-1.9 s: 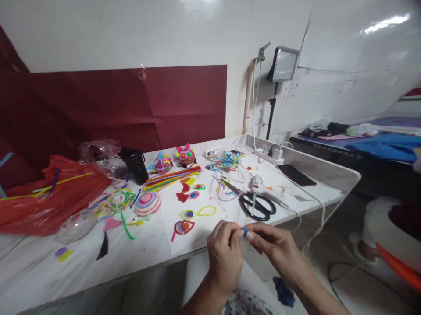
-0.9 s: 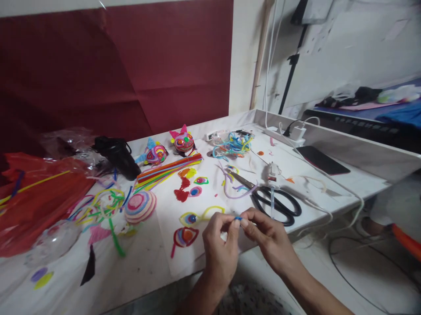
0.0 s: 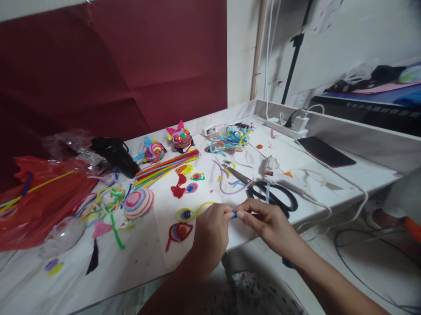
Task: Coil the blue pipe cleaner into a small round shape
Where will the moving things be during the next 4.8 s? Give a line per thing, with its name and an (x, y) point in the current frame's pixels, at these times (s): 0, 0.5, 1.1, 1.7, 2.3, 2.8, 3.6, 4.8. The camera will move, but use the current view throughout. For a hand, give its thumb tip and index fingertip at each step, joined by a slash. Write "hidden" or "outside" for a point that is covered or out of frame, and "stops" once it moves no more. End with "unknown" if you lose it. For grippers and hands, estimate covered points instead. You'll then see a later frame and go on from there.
small coiled blue pipe cleaner: (235, 214) (238, 212) (219, 220) (209, 229) (212, 237) (212, 235) (217, 228) (218, 227)
left hand: (228, 210)/(232, 218) (230, 210)/(237, 215) (210, 219)/(223, 222) (200, 228)/(213, 231) (202, 235)/(217, 241) (205, 234)/(215, 236) (215, 224)/(216, 230) (217, 218)/(218, 227)
right hand: (235, 212)/(235, 218) (237, 216)/(240, 215) (219, 220)/(223, 221) (208, 231)/(214, 230) (211, 238)/(213, 235) (220, 240)/(211, 241) (215, 227)/(221, 231) (221, 228)/(217, 223)

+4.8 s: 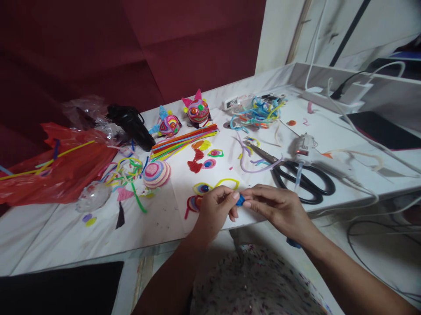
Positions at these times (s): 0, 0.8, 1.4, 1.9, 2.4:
small coiled blue pipe cleaner: (240, 200) (253, 212) (260, 223) (253, 226) (250, 228)
left hand: (239, 192)/(238, 201) (256, 205)/(249, 209) (259, 215)/(256, 222) (247, 224)/(249, 228) (245, 225)/(249, 230)
right hand: (244, 202)/(239, 197) (258, 213)/(248, 209) (263, 226)/(260, 221) (257, 233)/(254, 240) (256, 233)/(256, 241)

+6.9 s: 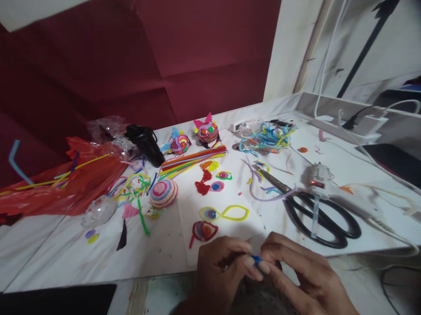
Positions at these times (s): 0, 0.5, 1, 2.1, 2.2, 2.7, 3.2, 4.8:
small coiled blue pipe cleaner: (257, 260) (241, 242) (243, 235) (249, 244) (251, 246) (260, 245) (259, 248) (271, 256)
left hand: (253, 256)/(252, 256) (239, 237)/(239, 236) (243, 240)/(242, 240) (248, 242)/(250, 244) (253, 242)/(251, 243) (258, 241)/(265, 248) (250, 242)/(261, 250) unknown
right hand: (264, 267)/(263, 280) (244, 246)/(248, 248) (248, 237)/(249, 240) (254, 248)/(255, 257) (257, 250)/(258, 260) (268, 252)/(268, 267) (264, 248)/(263, 256) (273, 261)/(270, 254)

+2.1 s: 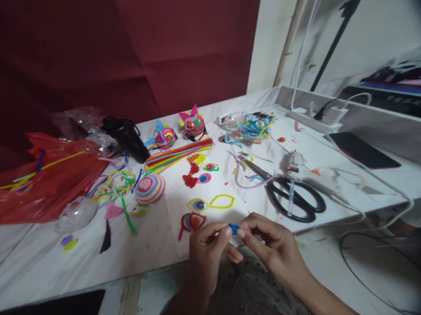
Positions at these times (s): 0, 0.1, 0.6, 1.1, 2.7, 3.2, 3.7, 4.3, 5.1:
small coiled blue pipe cleaner: (234, 229) (236, 231) (244, 229) (243, 232) (253, 237) (245, 244) (232, 257) (220, 254) (239, 253)
left hand: (233, 228)/(235, 229) (237, 227)/(236, 229) (242, 225)/(248, 232) (235, 228)/(245, 234) unknown
right hand: (238, 232)/(240, 241) (241, 234)/(242, 243) (251, 235)/(251, 248) (247, 231)/(247, 239) (255, 241)/(252, 236) (249, 248)/(248, 240) (232, 261)/(234, 249) (224, 261)/(224, 268) (248, 262)/(246, 265)

